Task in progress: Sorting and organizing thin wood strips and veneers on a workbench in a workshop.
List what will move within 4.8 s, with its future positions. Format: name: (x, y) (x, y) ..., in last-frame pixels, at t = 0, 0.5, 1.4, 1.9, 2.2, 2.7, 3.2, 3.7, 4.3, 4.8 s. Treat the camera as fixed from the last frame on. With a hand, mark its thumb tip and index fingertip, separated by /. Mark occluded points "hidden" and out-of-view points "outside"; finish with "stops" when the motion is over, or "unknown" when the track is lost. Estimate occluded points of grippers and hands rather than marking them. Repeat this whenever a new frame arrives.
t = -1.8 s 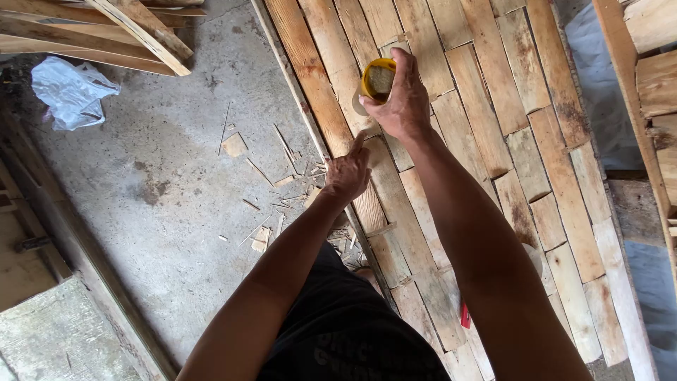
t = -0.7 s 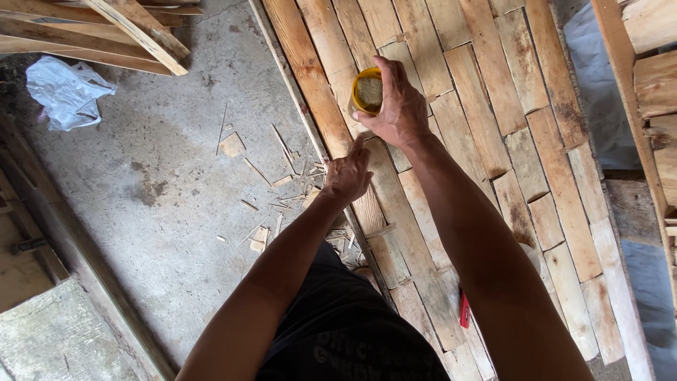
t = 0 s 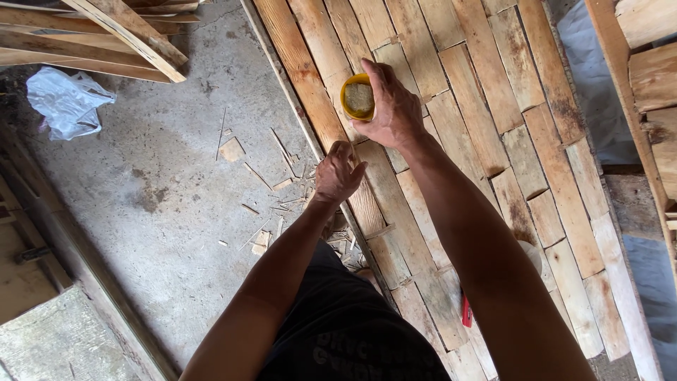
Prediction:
thin wood veneer strip: hidden hidden (373, 154) (379, 168) (384, 167) (390, 156) (379, 163) (382, 191) (345, 221) (375, 150)
left hand: (366, 165)/(352, 154) (362, 161)/(348, 152) (376, 175)/(365, 172) (378, 187)/(365, 184) (382, 177)/(372, 178) (381, 161)/(377, 161) (346, 178)/(341, 170) (374, 176)/(350, 152) (331, 197)/(334, 179) (371, 153)/(366, 161)
right hand: (353, 128)/(368, 56) (353, 130)/(366, 60) (393, 144)/(398, 127) (380, 169)/(385, 149) (388, 166)/(391, 152) (400, 153)/(408, 143) (409, 154)/(420, 146) (397, 184)/(402, 177) (356, 211)/(360, 205) (388, 144)/(393, 135)

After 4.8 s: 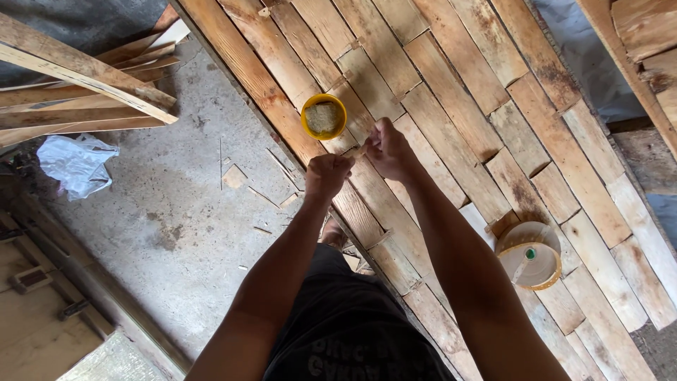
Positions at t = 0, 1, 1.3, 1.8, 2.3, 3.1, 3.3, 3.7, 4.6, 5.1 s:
left hand: (354, 159)/(351, 167) (352, 144)/(351, 152) (354, 144)/(350, 149) (356, 145)/(351, 150) (351, 144)/(349, 150) (358, 142)/(347, 155) (357, 143)/(344, 155) (354, 143)/(345, 158) (350, 142)/(343, 153) (348, 143)/(342, 152)
right hand: (369, 147)/(371, 136) (365, 128)/(371, 120) (367, 128)/(373, 121) (368, 130)/(372, 123) (367, 132)/(377, 114) (356, 139)/(385, 122) (356, 139)/(385, 121) (366, 134)/(388, 121) (362, 136)/(389, 119) (403, 160)/(413, 147)

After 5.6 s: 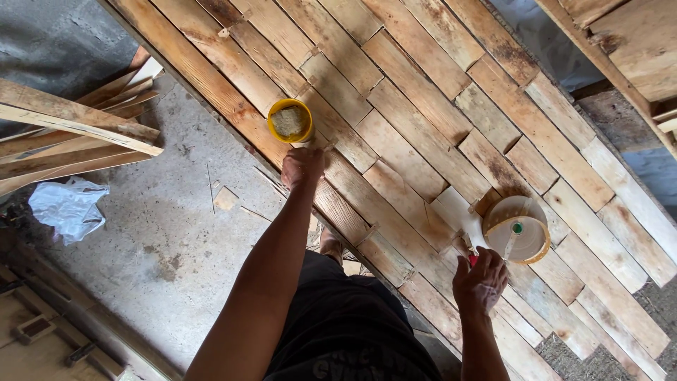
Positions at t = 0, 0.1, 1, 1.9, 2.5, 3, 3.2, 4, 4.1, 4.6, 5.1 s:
red utility knife: (472, 257) (473, 259) (465, 238) (352, 162) (349, 160) (351, 163) (383, 155) (455, 167) (455, 185) stops
thin wood veneer strip: (328, 148) (328, 149) (331, 148) (324, 153) (323, 151) (323, 151) (320, 167) (309, 229) (328, 227) (376, 249) (365, 198)
left hand: (321, 149)/(318, 161) (324, 146)/(319, 161) (324, 153)/(325, 158) (322, 154)/(324, 159) (321, 154)/(324, 156) (320, 152)/(322, 155) (301, 159)/(302, 165) (303, 223)/(304, 223) (328, 229)/(328, 231) (376, 248)/(374, 249) (362, 195)/(357, 199)
right hand: (459, 260)/(479, 248) (459, 264)/(482, 252) (466, 251)/(463, 244) (360, 173)/(357, 154) (354, 168)/(353, 151) (355, 170)/(354, 154) (384, 166)/(386, 151) (427, 185)/(442, 171) (396, 203)/(393, 189) (381, 243)/(376, 220) (374, 195)/(382, 179)

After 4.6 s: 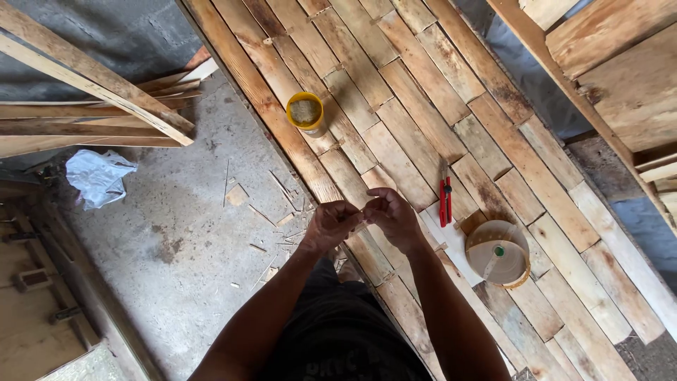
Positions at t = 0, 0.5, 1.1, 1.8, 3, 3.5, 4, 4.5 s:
red utility knife: (445, 194) (445, 194) (445, 194) (445, 194) (445, 194) (445, 194) (448, 187) (451, 181)
thin wood veneer strip: (362, 218) (361, 175) (366, 129) (363, 125) (370, 124) (366, 126) hidden hidden
left hand: (361, 216)/(361, 219) (359, 174)/(354, 178) (360, 134)/(357, 141) (357, 123)/(356, 133) (359, 127)/(358, 134) stops
right hand: (367, 212)/(367, 194) (369, 171)/(377, 157) (368, 123)/(380, 111) (365, 119)/(378, 107) (366, 121)/(392, 113) (365, 121)/(388, 111) (430, 163)/(451, 151) (444, 185)/(455, 181)

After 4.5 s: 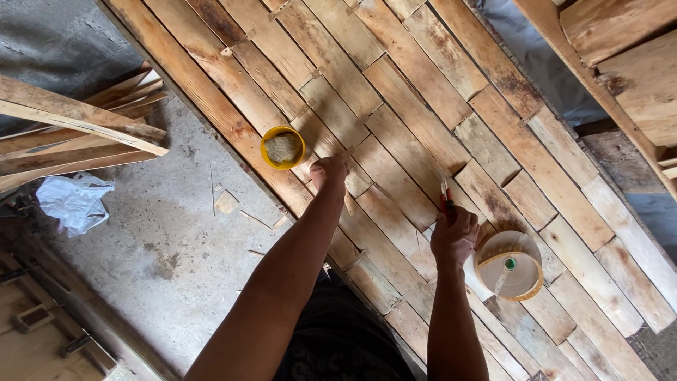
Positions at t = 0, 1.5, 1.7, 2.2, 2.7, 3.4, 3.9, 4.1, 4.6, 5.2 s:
red utility knife: (447, 204) (366, 167) (369, 174) (415, 157) (414, 167) stops
thin wood veneer strip: hidden (351, 196) (351, 198) (293, 226) (224, 258) (238, 274) (238, 273) (243, 278) hidden hidden
left hand: (339, 155)/(344, 165) (346, 157)/(350, 161) (344, 153)/(347, 159) (276, 211)/(277, 210) (221, 257)/(223, 258) (228, 252)/(230, 253) (227, 253)/(230, 253) (233, 253)/(236, 253) (253, 205)/(229, 192) (312, 169)/(272, 116)
right hand: (440, 214)/(452, 209) (376, 180)/(378, 168) (378, 187)/(378, 173) (411, 169)/(423, 158) (348, 155)/(363, 161) (327, 166)/(359, 156) (329, 166)/(359, 158) (330, 163)/(358, 155) (319, 176)/(357, 157) (318, 177)/(360, 158)

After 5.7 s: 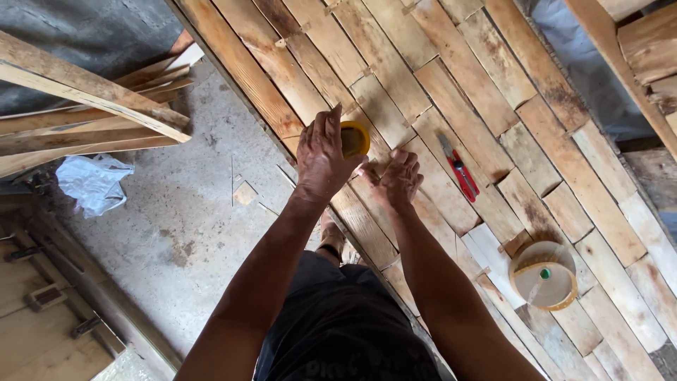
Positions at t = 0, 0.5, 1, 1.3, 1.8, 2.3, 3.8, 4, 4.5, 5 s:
red utility knife: (459, 169) (459, 169) (459, 169) (459, 169) (459, 169) (459, 169) (459, 169) (464, 164) (465, 162) (450, 277)
left hand: (364, 158)/(338, 102) (362, 160)/(333, 104) (361, 160)/(333, 106) (361, 160)/(334, 106) (361, 158)/(334, 105) (362, 159)/(335, 108) (368, 154)/(336, 105) (356, 148)/(323, 112) (298, 304)/(286, 295) (317, 324)/(314, 315)
right hand: (360, 173)/(397, 152) (368, 160)/(402, 146) (379, 154)/(400, 149) (358, 171)/(397, 151) (368, 159)/(404, 147) (384, 151)/(414, 147) (446, 189)/(469, 177) (464, 185)/(482, 170) (478, 182)/(483, 180) (450, 291)/(445, 282)

